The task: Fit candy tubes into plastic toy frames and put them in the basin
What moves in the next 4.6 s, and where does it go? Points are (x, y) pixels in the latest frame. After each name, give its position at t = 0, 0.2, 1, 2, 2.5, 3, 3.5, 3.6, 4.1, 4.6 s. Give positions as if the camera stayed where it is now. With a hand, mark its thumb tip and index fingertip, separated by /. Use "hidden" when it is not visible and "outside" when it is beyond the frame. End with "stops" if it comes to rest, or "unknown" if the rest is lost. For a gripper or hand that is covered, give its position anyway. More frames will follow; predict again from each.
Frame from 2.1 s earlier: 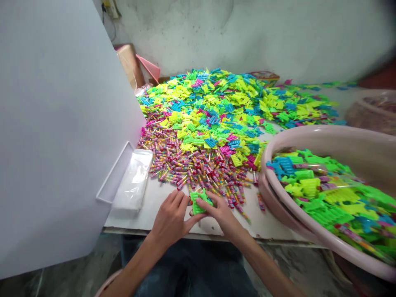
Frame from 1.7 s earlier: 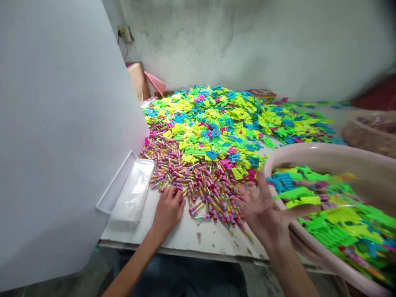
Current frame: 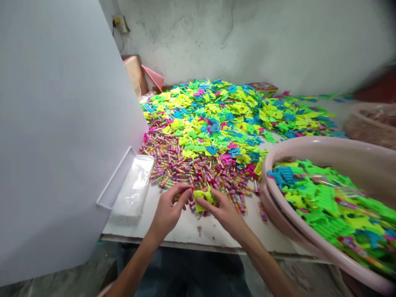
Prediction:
yellow plastic toy frame: (204, 199) (203, 199) (201, 203) (198, 212) (196, 211) (198, 211) (227, 186) (278, 177) hidden hidden
blue plastic toy frame: (212, 150) (212, 150) (212, 150) (212, 150) (212, 150) (212, 150) (212, 150) (212, 150) (212, 149) (208, 159)
colorful candy tube: (185, 194) (185, 193) (185, 195) (185, 202) (184, 204) (187, 207) hidden hidden hidden hidden
left hand: (191, 191)/(193, 189) (188, 189)/(192, 191) (189, 192)/(192, 195) (186, 200)/(191, 205) (187, 207)/(188, 204) (200, 223)/(187, 215) (188, 198)/(183, 183) (183, 193)/(182, 185) (176, 191)/(177, 188) (173, 189)/(169, 182)
right hand: (196, 198)/(199, 199) (195, 198)/(199, 200) (194, 202)/(198, 204) (191, 208)/(193, 211) (189, 207)/(192, 209) (191, 207)/(192, 208) (231, 191)/(224, 187) (269, 182)/(248, 174) (217, 155)/(212, 148) (209, 156)/(207, 155)

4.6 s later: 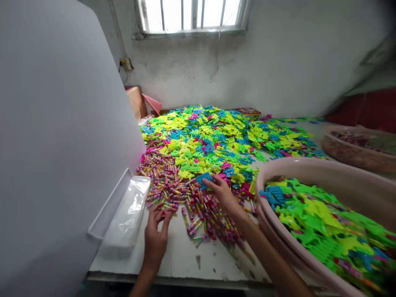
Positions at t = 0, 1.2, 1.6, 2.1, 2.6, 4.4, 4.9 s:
blue plastic toy frame: (204, 180) (201, 226) (201, 230) (200, 232) (198, 239) hidden hidden
colorful candy tube: (165, 210) (184, 217) (182, 226) (187, 223) (187, 229) hidden hidden
left hand: (170, 212)/(166, 205) (190, 218)/(190, 214) (188, 226)/(190, 223) (204, 247)/(189, 222) (202, 256)/(188, 233) (183, 226)/(181, 215) (182, 225)/(181, 215)
right hand: (205, 178)/(203, 175) (197, 221)/(198, 223) (195, 225)/(198, 229) (194, 223)/(195, 228) (192, 231)/(193, 235) (309, 212)/(303, 188) unknown

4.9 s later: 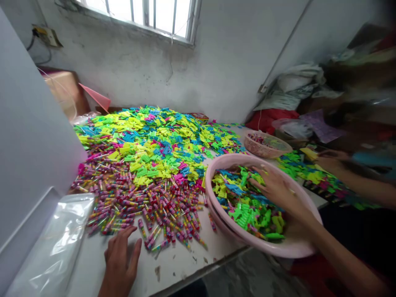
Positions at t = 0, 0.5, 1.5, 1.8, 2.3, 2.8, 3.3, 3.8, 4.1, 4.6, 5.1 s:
blue plastic toy frame: hidden hidden (151, 155) (148, 161) (149, 161) (137, 213) (140, 230) (144, 231) (146, 232) (141, 242) (144, 244)
colorful candy tube: hidden hidden hidden hidden (143, 231) (108, 236) (116, 232) (122, 231) (122, 235) (121, 244) (130, 245)
left hand: (138, 241)/(137, 229) (138, 242)/(137, 228) (148, 234)/(146, 221) (143, 237)/(146, 223) (136, 240)/(140, 232) (108, 240)/(111, 236) (118, 234)/(120, 224) (125, 231)/(129, 225) (128, 234)/(130, 229) (123, 245)/(130, 235) (142, 256)/(133, 245)

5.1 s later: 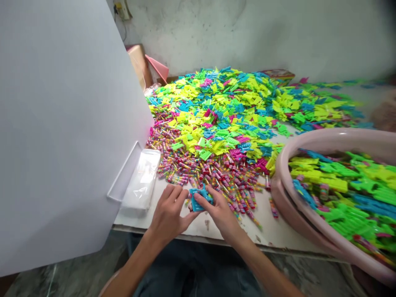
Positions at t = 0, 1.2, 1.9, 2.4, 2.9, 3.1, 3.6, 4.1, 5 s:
green plastic toy frame: (205, 154) (203, 153) (206, 148) (208, 184) (210, 193) (209, 194) (205, 193) (203, 199) (202, 200)
colorful candy tube: hidden (180, 193) (174, 191) (187, 184) (190, 186) (191, 187) (198, 206) (178, 193) (189, 193)
left hand: (198, 207)/(191, 196) (181, 196)/(182, 190) (177, 192)/(174, 190) (190, 186)/(192, 182) (191, 189)/(194, 184) (192, 191)/(197, 186) (198, 214)/(206, 213) (178, 197)/(184, 188) (202, 210)/(190, 189)
right hand: (195, 193)/(196, 194) (206, 159)/(202, 151) (206, 149)/(205, 149) (203, 185)/(202, 181) (204, 190)/(205, 191) (203, 192)/(210, 198) (198, 193)/(203, 198) (196, 198)/(195, 196) (194, 193)/(196, 195)

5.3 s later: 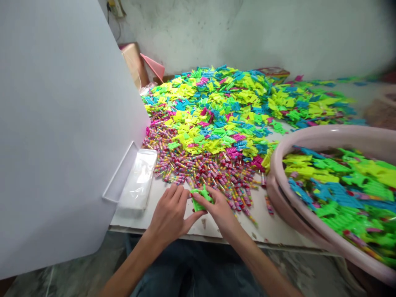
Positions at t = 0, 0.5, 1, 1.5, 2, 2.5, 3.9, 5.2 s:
green plastic toy frame: (201, 199) (208, 193) hidden hidden hidden hidden hidden hidden
yellow plastic toy frame: hidden hidden hidden (218, 144) (207, 180) (207, 185) (211, 194) (206, 205)
colorful candy tube: hidden hidden hidden (180, 176) (186, 177) (188, 178) (193, 186) (194, 197)
left hand: (203, 210)/(191, 201) (208, 207)/(200, 195) (197, 176)/(198, 173) (186, 176)/(185, 172) (191, 177)/(192, 173) (191, 178)/(194, 177) (196, 186)/(199, 189) (212, 219)/(192, 205)
right hand: (193, 192)/(196, 194) (211, 195)/(210, 196) (244, 172)/(233, 168) (215, 147)/(213, 146) (201, 176)/(202, 175) (205, 175)/(199, 177) (204, 192)/(209, 198) (200, 199)/(203, 205)

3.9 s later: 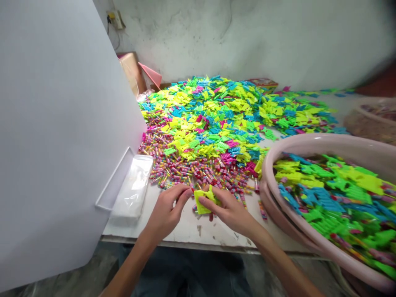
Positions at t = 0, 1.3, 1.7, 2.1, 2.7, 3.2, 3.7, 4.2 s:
yellow plastic toy frame: (205, 200) (201, 211) (200, 215) (203, 219) (202, 221) (199, 226) (198, 224) (200, 220)
colorful candy tube: (188, 192) (189, 204) (188, 208) (191, 214) (190, 214) (187, 217) stops
left hand: (191, 192)/(195, 195) (207, 225)/(187, 212) (203, 227)/(185, 215) (205, 228)/(185, 222) (209, 237)/(186, 221) (206, 245)/(183, 223) (204, 239)/(181, 223) (204, 232)/(182, 221)
right hand: (199, 198)/(204, 204) (195, 205)/(198, 212) (194, 211)/(198, 219) (200, 221)/(202, 227) (196, 216)/(199, 224) (192, 220)/(196, 226) (193, 220)/(196, 226) (195, 215)/(197, 220)

